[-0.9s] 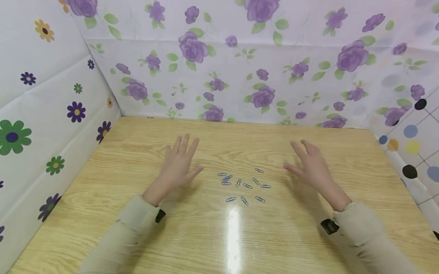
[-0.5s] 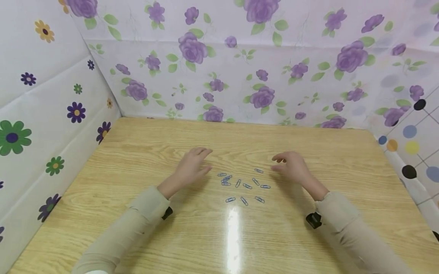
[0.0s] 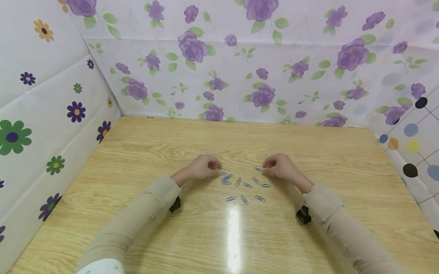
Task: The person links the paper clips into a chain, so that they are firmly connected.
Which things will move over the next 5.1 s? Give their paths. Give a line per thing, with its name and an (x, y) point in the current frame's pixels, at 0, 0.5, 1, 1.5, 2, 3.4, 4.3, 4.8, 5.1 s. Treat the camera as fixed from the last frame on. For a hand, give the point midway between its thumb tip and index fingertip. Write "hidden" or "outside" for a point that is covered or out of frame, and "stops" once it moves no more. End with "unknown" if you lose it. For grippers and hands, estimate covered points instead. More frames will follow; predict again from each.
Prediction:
blue paper clip: (223, 174) (224, 174) (224, 171) (228, 166) (234, 167) (244, 173) (242, 175) stops
blue paper clip: (259, 170) (258, 169) (259, 170) (258, 168) (256, 167) (248, 173) stops
left hand: (218, 170) (219, 173) (219, 171) (223, 167) (230, 167) (239, 173) stops
right hand: (259, 168) (258, 170) (259, 171) (258, 169) (255, 169) (247, 175) stops

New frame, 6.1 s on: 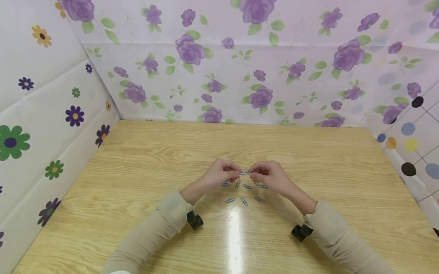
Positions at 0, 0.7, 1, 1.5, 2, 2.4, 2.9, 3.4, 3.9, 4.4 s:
blue paper clip: (242, 174) (242, 173) (240, 172) (243, 174) (242, 179) (240, 181) stops
right hand: (246, 173) (245, 173) (246, 173) (248, 172) (246, 172) (249, 172) (260, 177) (265, 185) (264, 186) (260, 181)

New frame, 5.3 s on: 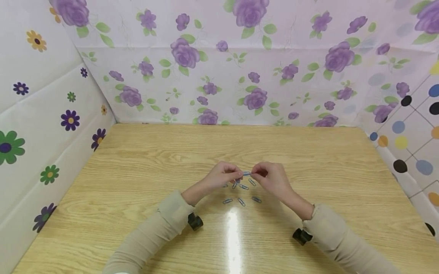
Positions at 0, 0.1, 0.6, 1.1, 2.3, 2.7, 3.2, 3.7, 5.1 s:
right hand: (248, 174) (248, 173) (248, 173) (249, 172) (248, 172) (252, 174) (251, 183) (250, 184) (252, 176)

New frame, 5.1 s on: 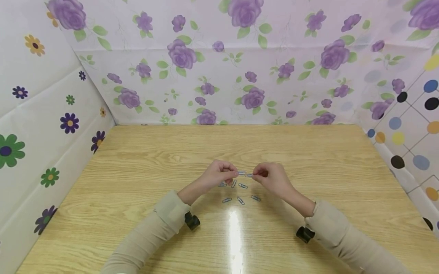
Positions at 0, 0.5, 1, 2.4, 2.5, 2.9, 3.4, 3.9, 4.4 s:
blue paper clip: (249, 175) (247, 174) (246, 174) (245, 175) (245, 174) (244, 173) (243, 172) stops
right hand: (250, 175) (248, 174) (246, 174) (245, 174) (245, 174) (250, 175) (252, 188) (251, 195) (253, 198)

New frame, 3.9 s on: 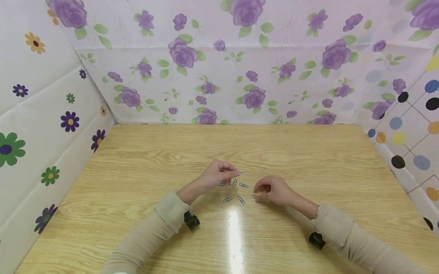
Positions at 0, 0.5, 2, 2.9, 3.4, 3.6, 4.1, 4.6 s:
blue paper clip: (255, 197) (255, 199) (257, 188) (250, 180) (247, 176) (247, 175) (249, 172) (245, 173)
right hand: (252, 194) (254, 197) (253, 184) (250, 178) (247, 175) (247, 174) (248, 171) (244, 172)

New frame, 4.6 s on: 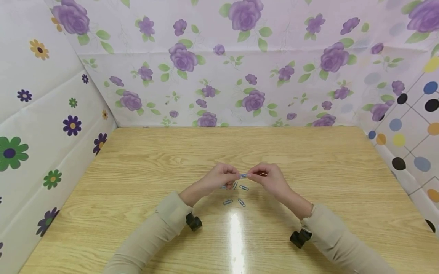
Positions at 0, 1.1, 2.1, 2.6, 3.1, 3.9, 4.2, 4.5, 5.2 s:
blue paper clip: (245, 175) (245, 179) (235, 177) (227, 174) (223, 174) (224, 176) (224, 174) (225, 173) (230, 175)
blue paper clip: (244, 187) (244, 187) (244, 187) (243, 188) (244, 189) (244, 181) (243, 177) (240, 177) (234, 175)
left hand: (237, 177) (238, 176) (227, 177) (220, 174) (215, 174) (218, 175) (218, 174) (219, 173) (223, 175)
right hand: (244, 174) (245, 178) (245, 184) (243, 187) (243, 189) (245, 183) (243, 180) (240, 178) (235, 177)

